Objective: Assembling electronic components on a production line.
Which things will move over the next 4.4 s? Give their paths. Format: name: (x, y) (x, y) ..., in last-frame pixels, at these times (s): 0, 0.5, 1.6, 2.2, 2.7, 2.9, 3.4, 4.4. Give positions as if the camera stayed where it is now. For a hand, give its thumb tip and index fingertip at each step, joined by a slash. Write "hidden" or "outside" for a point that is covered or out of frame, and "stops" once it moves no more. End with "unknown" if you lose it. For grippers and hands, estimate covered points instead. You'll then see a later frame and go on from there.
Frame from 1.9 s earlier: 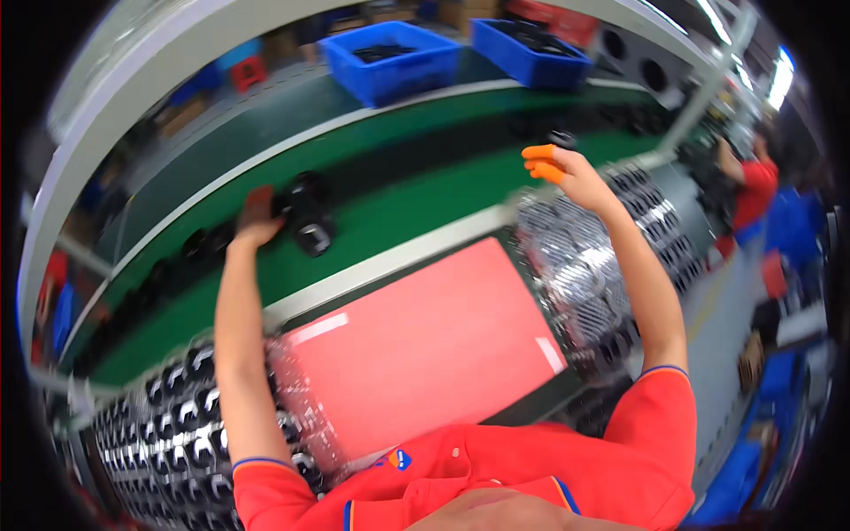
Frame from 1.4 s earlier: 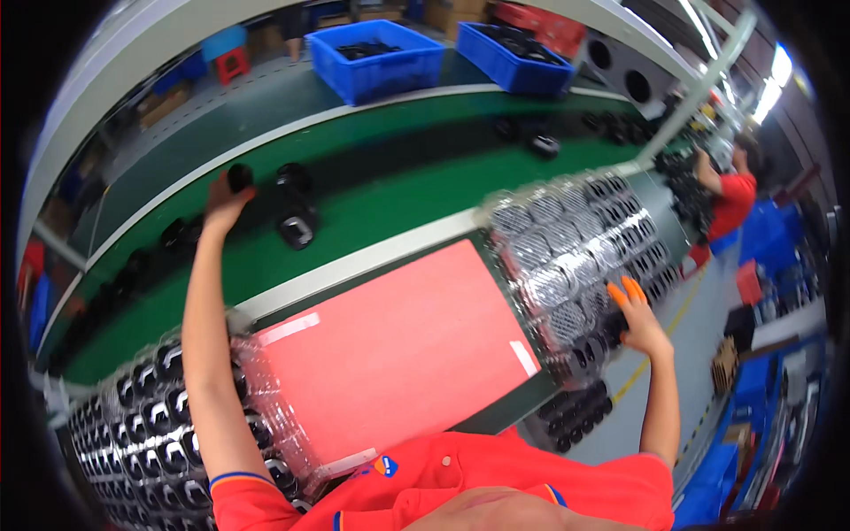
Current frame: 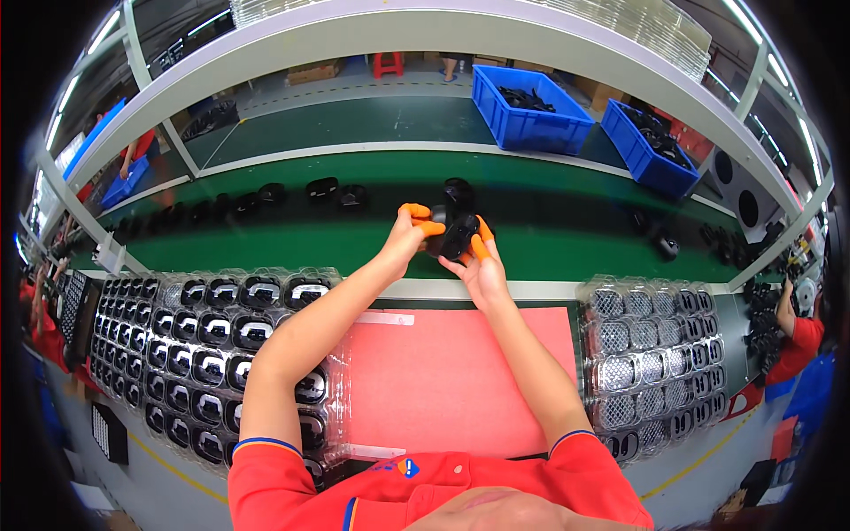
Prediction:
black earbud case shell: (436, 228) (452, 228) (403, 214) (415, 234) stops
dark earbud case insert: (460, 236) (451, 240) (417, 221) (493, 237) stops
black earbud case shell: (352, 196) (352, 196) (352, 196) (352, 196) (378, 191) (374, 164) (401, 199) (430, 223)
dark earbud case insert: hidden hidden hidden hidden (623, 443) (631, 434) (518, 250) (445, 236)
left hand: (437, 220)/(430, 213) (454, 244)/(441, 210) (393, 199)/(400, 198) (341, 199)/(343, 172) (363, 203)/(359, 171) (372, 173)/(363, 163) (383, 179)/(412, 186) (431, 225)/(418, 205)
right hand: (481, 237)/(474, 219) (464, 244)/(466, 220) (460, 248)/(456, 236) (542, 267)/(534, 252) (620, 458)/(629, 399) (628, 439)/(627, 420) (508, 253)/(515, 231) (450, 228)/(450, 216)

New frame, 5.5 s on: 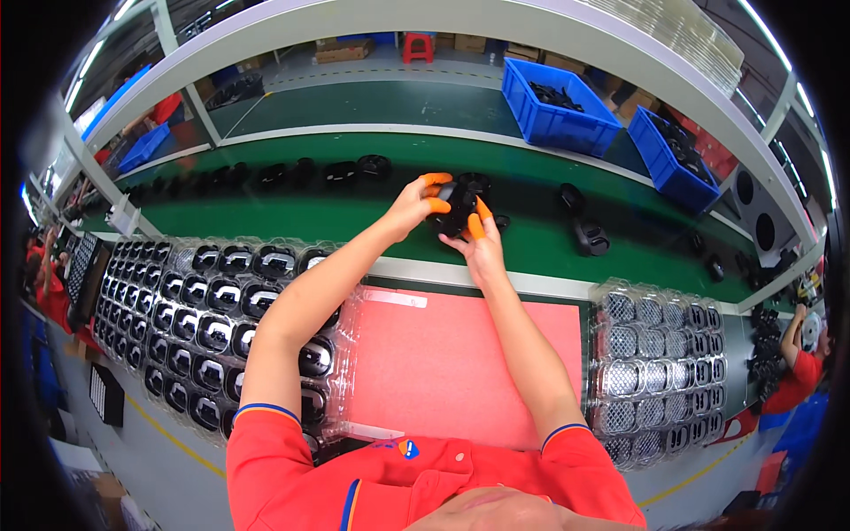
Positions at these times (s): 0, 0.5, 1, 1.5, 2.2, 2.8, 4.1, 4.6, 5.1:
black earbud case shell: (449, 202) (390, 173) (467, 196) stops
dark earbud case insert: (461, 216) (408, 185) (481, 208) stops
black earbud case shell: (340, 173) (340, 173) hidden hidden (404, 162) (444, 196) (411, 196) (347, 191) (369, 194)
dark earbud case insert: hidden hidden hidden hidden (690, 340) (484, 210) (439, 204) (369, 200) (411, 212)
left hand: (445, 208)/(449, 180) (394, 157)/(400, 162) (351, 171)/(350, 156) (345, 176)/(355, 154) (367, 144)/(385, 144) (415, 189)/(417, 173) (407, 182)/(415, 171) (350, 177)/(349, 179) (325, 175)/(328, 151)
right hand: (472, 215)/(470, 197) (473, 221)/(473, 205) (471, 215)/(463, 206) (670, 368)/(672, 343) (681, 342)/(691, 326) (452, 198)/(463, 179) (455, 215)/(455, 196) (446, 218)/(440, 209) (539, 194)/(534, 186)

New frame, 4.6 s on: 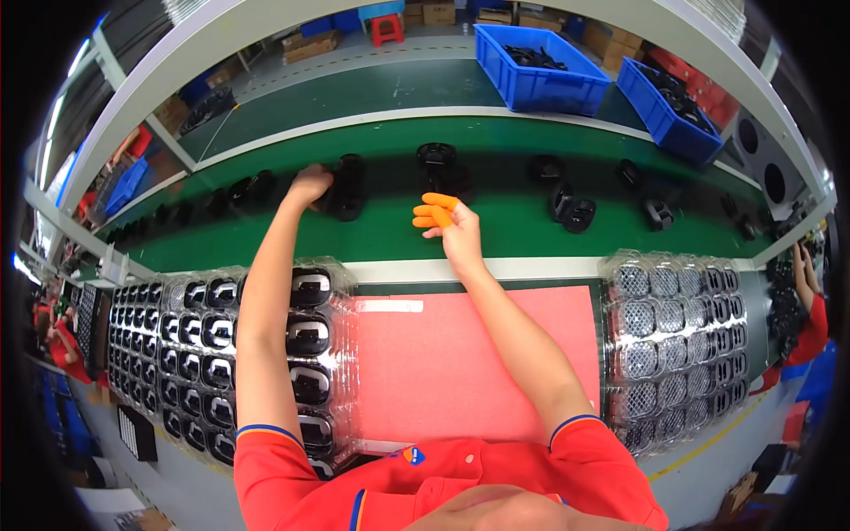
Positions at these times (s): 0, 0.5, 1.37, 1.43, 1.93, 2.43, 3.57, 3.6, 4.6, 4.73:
black earbud case shell: (327, 194) (352, 192) stops
dark earbud case insert: (347, 203) (394, 208) stops
black earbud case shell: hidden hidden (294, 151) (285, 161) (319, 153) (380, 144) (443, 179) (440, 178) (398, 189) (389, 184)
dark earbud case insert: hidden hidden hidden hidden (726, 270) (658, 191) (458, 194) (459, 192) (419, 196) (422, 194)
left hand: (328, 178)/(329, 179) (305, 178)/(305, 153) (278, 133)/(277, 136) (244, 133)/(245, 132) (233, 148)/(240, 142) (310, 122)/(329, 111) (373, 166)/(382, 154) (378, 167)/(386, 155) (401, 192)/(404, 155) (382, 178)/(394, 151)
right hand: (434, 207)/(426, 198) (532, 167)/(525, 158) (705, 272)/(715, 283) (699, 261)/(710, 271) (717, 262)/(720, 267) (607, 183)/(613, 181) (430, 197)/(447, 170) (431, 198)/(448, 169) (443, 194)/(445, 164) (448, 195)/(446, 168)

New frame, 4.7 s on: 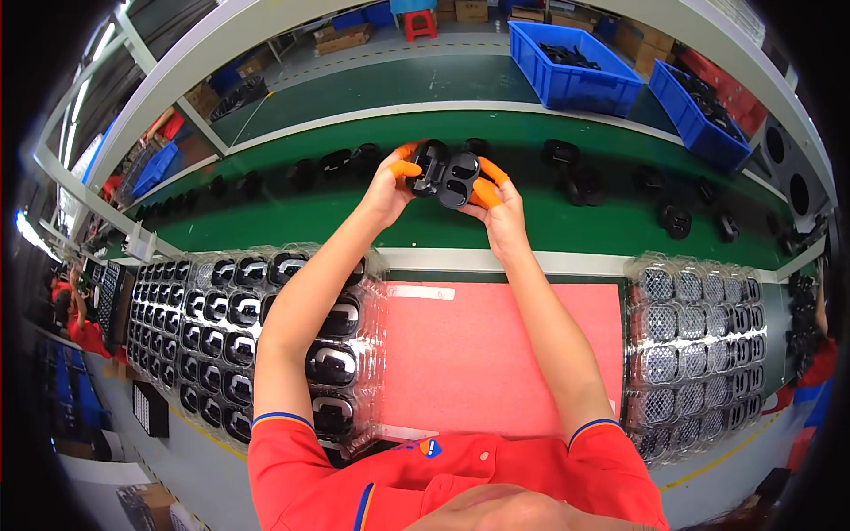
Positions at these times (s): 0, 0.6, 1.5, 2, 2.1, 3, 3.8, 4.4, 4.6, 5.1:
black earbud case shell: (426, 167) (376, 182) (410, 192) stops
dark earbud case insert: (458, 179) (400, 191) (428, 205) (428, 205) (428, 205) (428, 205) hidden hidden hidden hidden
black earbud case shell: (304, 173) (304, 173) (304, 173) (355, 173) (357, 173) (335, 137) (439, 175) (443, 180) (427, 176) (316, 178)
dark earbud case insert: hidden hidden hidden (748, 313) (750, 315) (721, 209) (456, 193) (462, 190) (465, 185) (408, 164)
left hand: (416, 167)/(428, 142) (366, 168)/(366, 157) (347, 182)/(349, 160) (353, 190)/(348, 161) (354, 191)/(350, 159) (316, 124)/(337, 115) (461, 186)/(447, 156) (467, 194)/(452, 156) (454, 175)/(445, 149) (384, 143)/(387, 137)
right hand: (481, 187)/(479, 161) (475, 193)/(467, 186) (549, 171)/(539, 164) (736, 299)/(742, 305) (738, 303)/(744, 313) (720, 215)/(720, 208) (472, 187)/(477, 164) (472, 190)/(472, 172) (478, 185)/(476, 170) (494, 181)/(487, 171)

